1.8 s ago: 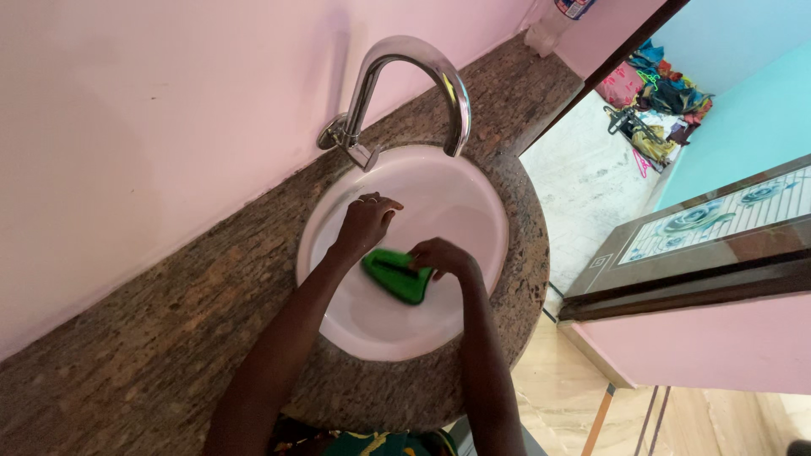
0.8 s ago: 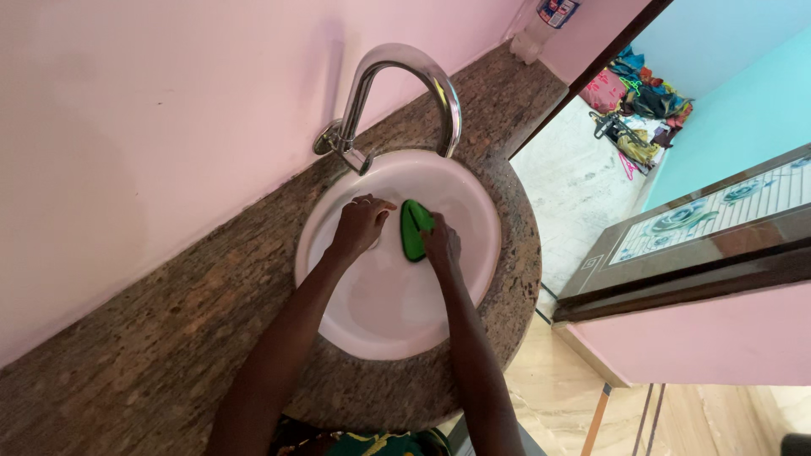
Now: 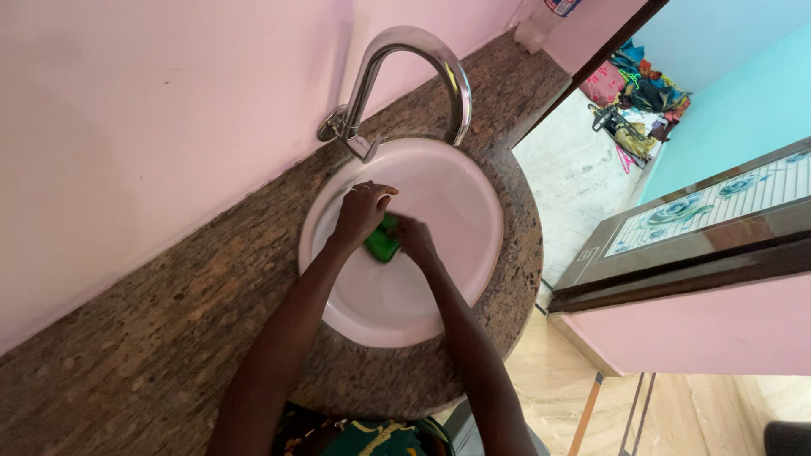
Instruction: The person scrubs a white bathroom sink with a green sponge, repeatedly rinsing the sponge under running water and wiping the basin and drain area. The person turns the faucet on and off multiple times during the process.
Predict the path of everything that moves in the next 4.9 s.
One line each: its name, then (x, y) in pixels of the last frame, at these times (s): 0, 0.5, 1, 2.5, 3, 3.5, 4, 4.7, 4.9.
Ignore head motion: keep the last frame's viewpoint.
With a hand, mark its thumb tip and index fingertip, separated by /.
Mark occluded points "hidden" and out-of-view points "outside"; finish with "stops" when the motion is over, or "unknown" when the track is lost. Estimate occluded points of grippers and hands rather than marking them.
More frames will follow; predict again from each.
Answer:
green scrub sponge with handle: (383, 241) (379, 296) (433, 261) (372, 269) (375, 262) (403, 242) (415, 240) (397, 266) (397, 266)
chrome faucet handle: (362, 148) (362, 148) (362, 148) (362, 148) (362, 148) (367, 153) (364, 152) (383, 151) (391, 148)
left hand: (390, 199)/(394, 193) (393, 204)/(399, 197) (396, 204)/(402, 199) (387, 201)/(392, 194) (381, 190)/(387, 174) (384, 179)/(371, 150) (388, 178)/(376, 153) (395, 162)/(396, 134) (410, 147)/(410, 137)
right hand: (398, 231)/(390, 217) (383, 283)/(377, 273) (439, 251)/(435, 246) (370, 261)/(373, 250) (378, 247)/(381, 238) (400, 240)/(400, 235) (408, 232)/(411, 226) (472, 173)/(495, 159) (415, 228)/(411, 210)

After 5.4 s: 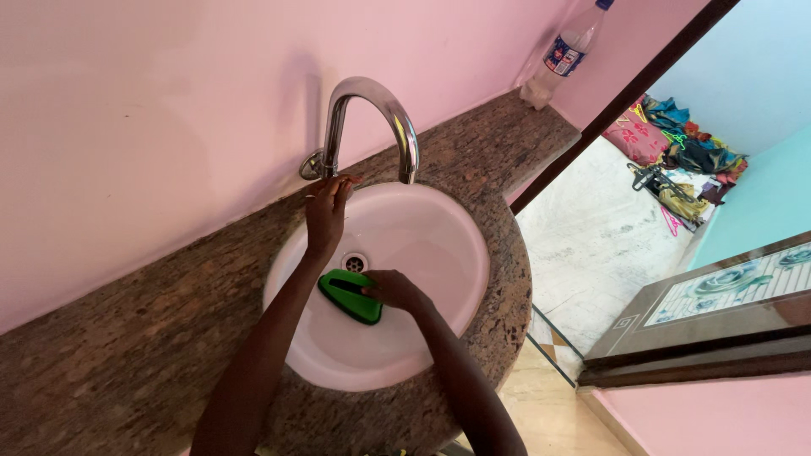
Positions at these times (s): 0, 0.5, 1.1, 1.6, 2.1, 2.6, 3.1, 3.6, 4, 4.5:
green scrub sponge with handle: (351, 295) (361, 254) (373, 243) (389, 230) (379, 184) (441, 175) (495, 259) (438, 379) (509, 285) (420, 418)
left hand: (348, 182)/(354, 179) (342, 188)/(348, 182) (344, 196)/(338, 179) (347, 204)/(344, 164) (359, 226)/(364, 206) (348, 231)/(357, 224) (353, 237)/(361, 234) (356, 247)/(360, 245) (355, 256)/(358, 254) (356, 263)/(360, 262)
right hand: (365, 292)/(364, 274) (377, 253)/(375, 256) (398, 241)/(386, 241) (410, 228)/(415, 219) (397, 186)/(402, 177) (454, 166)/(457, 160) (515, 259)/(523, 248) (464, 385)/(466, 361) (529, 283)/(535, 271) (445, 424)/(440, 390)

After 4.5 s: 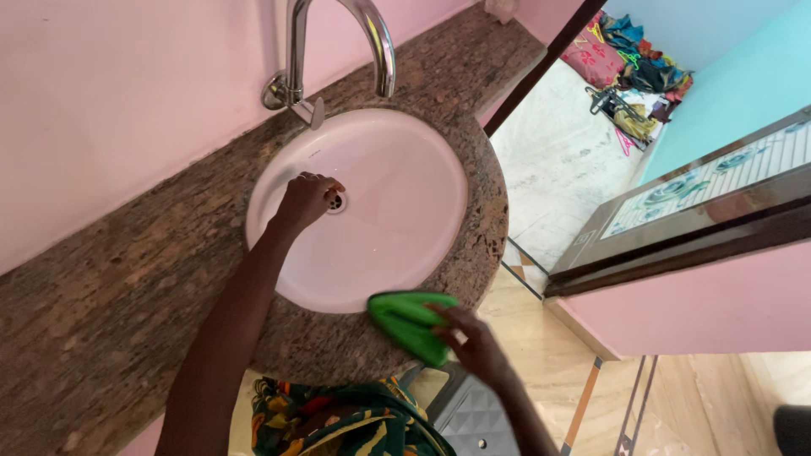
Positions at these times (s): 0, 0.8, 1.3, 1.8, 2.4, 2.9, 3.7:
green scrub sponge with handle: (413, 324) (446, 290) (259, 317) (251, 173) (283, 254) (394, 171) (315, 246)
left hand: (334, 193)/(338, 192) (333, 182)/(337, 179) (375, 148)/(383, 136) (324, 138)/(333, 128) (339, 149)/(347, 143) (336, 155)/(340, 152) (329, 143)/(311, 99)
right hand: (435, 332)/(429, 302) (472, 293)/(466, 285) (276, 319)/(255, 301) (284, 173)/(285, 160) (309, 244)/(299, 232) (389, 179)/(388, 172) (331, 237)/(332, 235)

